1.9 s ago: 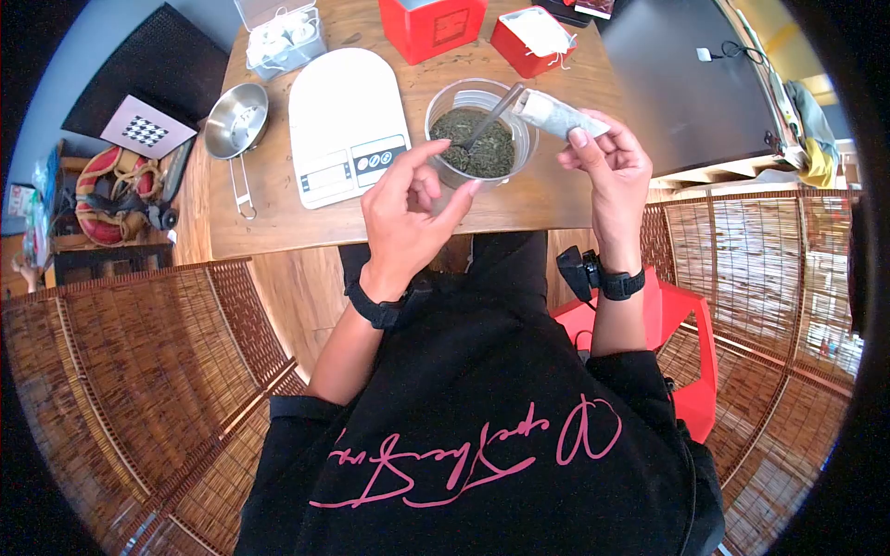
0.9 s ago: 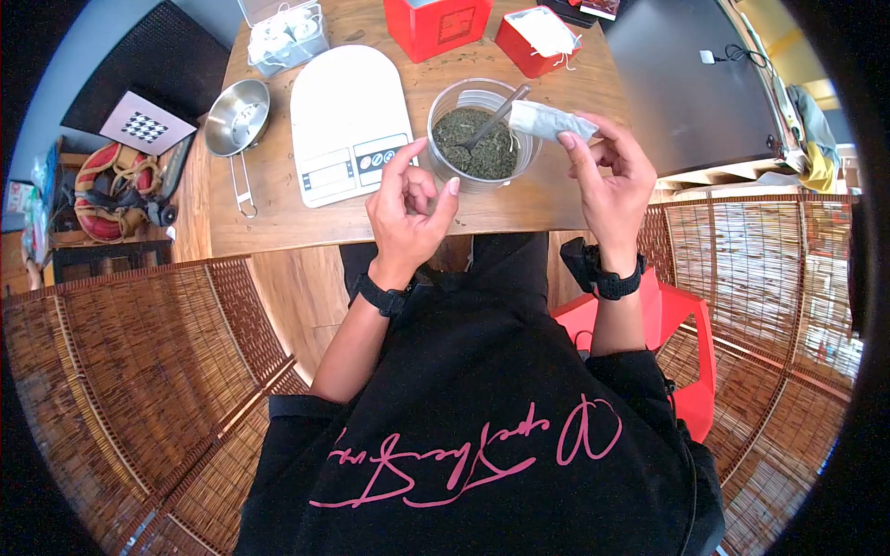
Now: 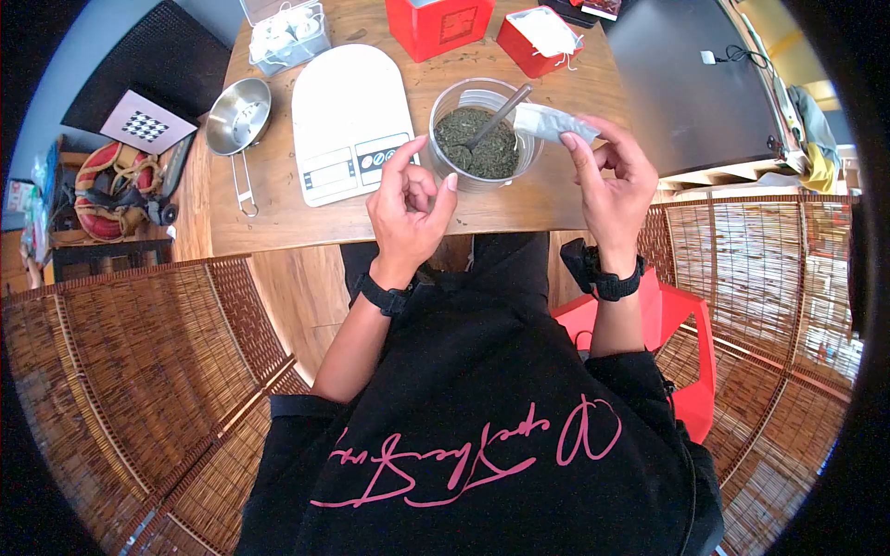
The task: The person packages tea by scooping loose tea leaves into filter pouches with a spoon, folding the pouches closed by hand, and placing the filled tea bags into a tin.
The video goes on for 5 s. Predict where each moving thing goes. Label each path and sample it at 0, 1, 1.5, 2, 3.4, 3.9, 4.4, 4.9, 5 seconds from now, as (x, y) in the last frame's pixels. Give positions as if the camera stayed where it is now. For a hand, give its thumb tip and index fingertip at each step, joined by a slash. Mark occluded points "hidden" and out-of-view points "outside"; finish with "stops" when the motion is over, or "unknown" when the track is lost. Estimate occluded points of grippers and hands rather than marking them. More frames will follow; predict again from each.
white drawstring filter pouch: (553, 125) (548, 134) (547, 134) (554, 131) (538, 141) (532, 135) (543, 123) stops
right hand: (565, 138)/(578, 116) (566, 146)/(577, 128) (564, 147)/(579, 132) (566, 143)/(592, 135) (549, 150)/(561, 127) (557, 153)/(556, 120) (569, 145)/(576, 122) (565, 147)/(575, 132) (565, 146)/(573, 132)

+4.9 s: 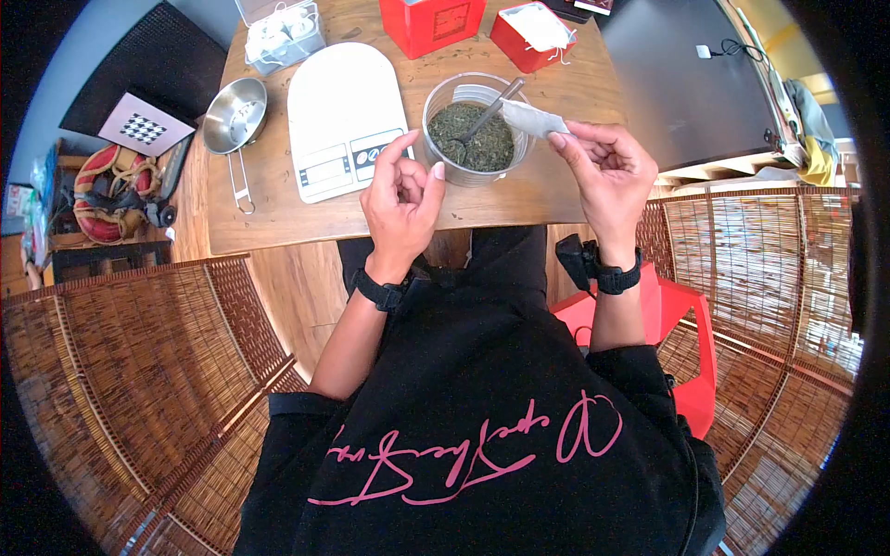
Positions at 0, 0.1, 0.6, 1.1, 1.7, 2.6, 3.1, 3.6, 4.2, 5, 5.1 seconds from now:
white drawstring filter pouch: (533, 120) (531, 117) (523, 125) (527, 125) (522, 130) (517, 132) (522, 121) (524, 126) (527, 124) (519, 131) (531, 117)
right hand: (558, 139)/(567, 124) (558, 138)/(565, 124) (551, 144)/(549, 121) (553, 139)/(557, 120) (551, 136)/(556, 118) (547, 141)/(554, 124) (556, 134)/(555, 117) (554, 133)/(557, 122) stops

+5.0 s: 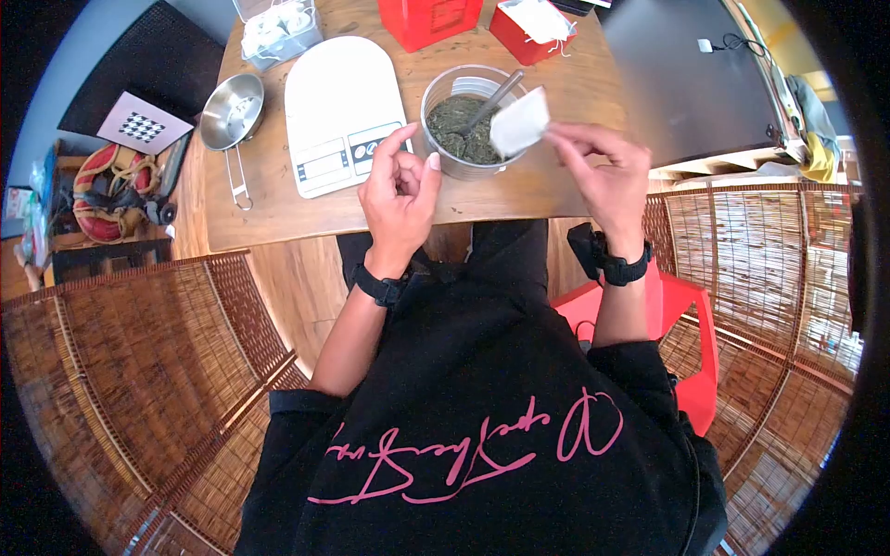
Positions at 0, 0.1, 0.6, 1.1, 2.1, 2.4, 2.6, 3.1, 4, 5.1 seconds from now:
white drawstring filter pouch: (519, 124) (531, 109) (539, 103) (525, 119) (514, 137) (502, 155) (499, 157) (515, 222) (529, 250) (540, 257)
right hand: (565, 132)/(563, 119) (564, 134)/(562, 119) (563, 138)/(559, 123) (571, 139)/(568, 126) (557, 162)/(559, 146) (544, 178)/(546, 162) (542, 183)/(544, 167) (544, 217)/(530, 170) (537, 233)/(533, 222) (551, 261)/(549, 238)

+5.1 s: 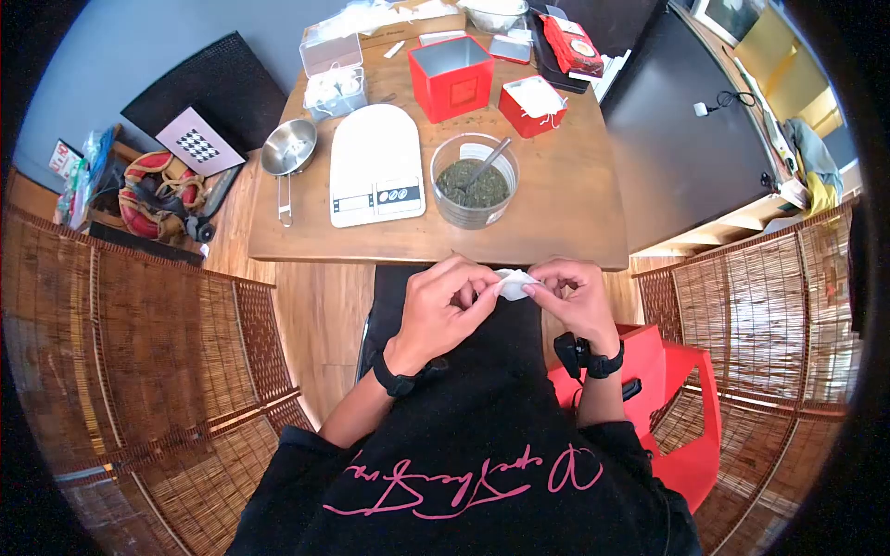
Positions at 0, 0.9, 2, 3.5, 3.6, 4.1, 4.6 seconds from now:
white drawstring filter pouch: (515, 284) (542, 96) (538, 103) hidden hidden hidden hidden
large red square tin: (451, 78) (448, 64) (467, 94) (464, 111) stops
left hand: (493, 287)/(491, 279) (440, 117)/(431, 73) (434, 127)/(427, 117) (436, 119)/(427, 109) stops
right hand: (527, 292)/(526, 271) (552, 101)/(551, 91) (545, 112)/(540, 102) (445, 92)/(438, 106) (443, 98)/(438, 112) (453, 115)/(456, 123) (444, 108)/(451, 112)

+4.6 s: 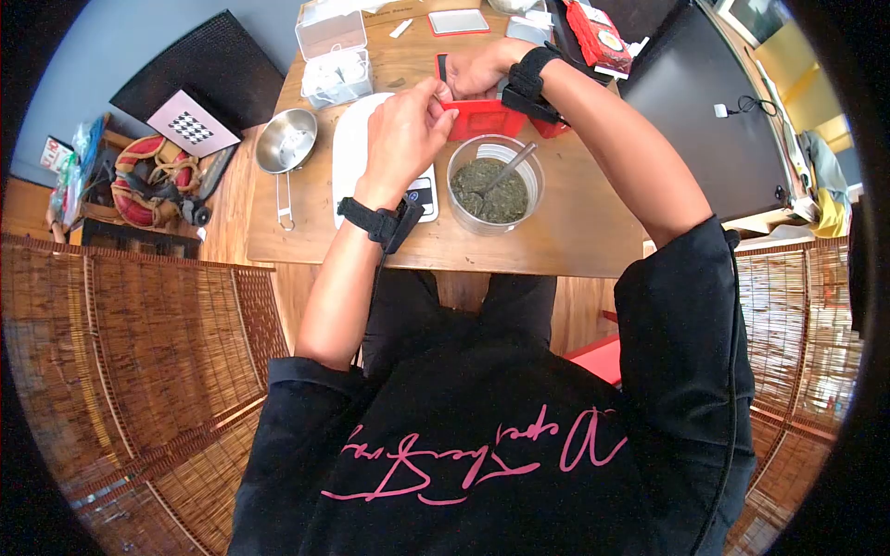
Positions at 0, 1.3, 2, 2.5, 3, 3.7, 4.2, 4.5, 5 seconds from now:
large red square tin: (483, 108) (478, 87) stops
white drawstring filter pouch: hidden (501, 156) (516, 168) (511, 177) (501, 179) (509, 186) (508, 189) (502, 185) (504, 168)
left hand: (455, 114)/(443, 102) (486, 148)/(484, 142) (500, 174)/(499, 157) (494, 170)/(496, 158) (483, 161)/(484, 156) (493, 176)/(492, 171) (498, 191)/(492, 155) (487, 188)/(485, 160) (496, 180)/(497, 152)
right hand: (460, 102)/(467, 106) (516, 160)/(508, 144) (526, 175)/(529, 168) (522, 179)/(523, 167) (523, 177)/(522, 170) (524, 195)/(527, 174) (527, 186)/(532, 180) (530, 177)/(532, 155) (524, 182)/(522, 163)

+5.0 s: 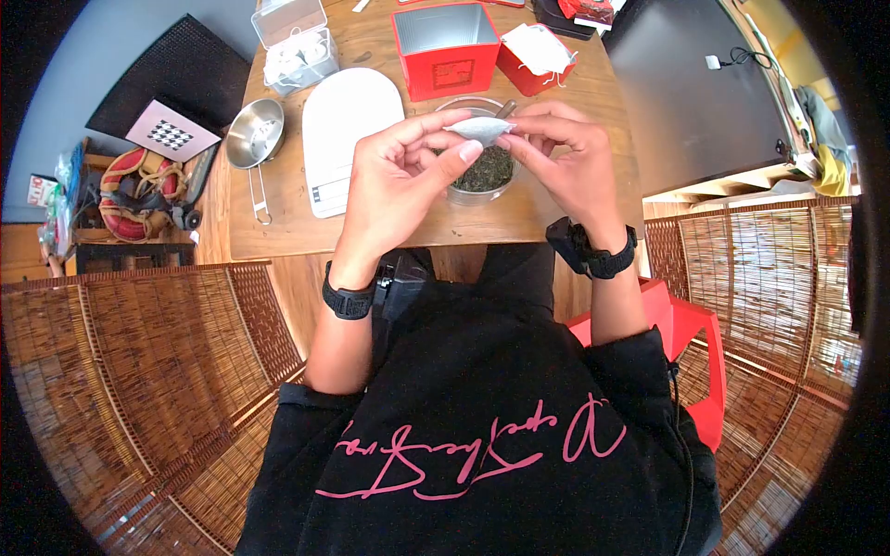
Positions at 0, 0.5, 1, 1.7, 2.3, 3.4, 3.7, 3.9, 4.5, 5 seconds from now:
white drawstring filter pouch: (478, 131) (481, 133) (484, 130) (483, 142) (478, 125) (535, 46) (533, 47) (527, 48) (535, 53) (535, 53)
filled white tea pouch: hidden hidden hidden hidden hidden hidden hidden hidden (312, 64) (312, 39)
left hand: (470, 145)/(469, 115) (464, 144)/(462, 120) (457, 136)/(456, 110) (458, 139)/(459, 124) (434, 116)/(431, 104) (440, 118)/(431, 83) (432, 120)/(422, 89) (384, 95)/(375, 73) (333, 68)/(315, 55) (325, 51)/(307, 33)
right hand: (504, 145)/(499, 124) (505, 139)/(506, 124) (510, 137)/(508, 121) (502, 141)/(501, 132) (505, 130)/(504, 124) (543, 35)/(554, 22) (519, 63)/(537, 47) (519, 65)/(544, 51) (566, 78)/(573, 64) (561, 89)/(563, 80)

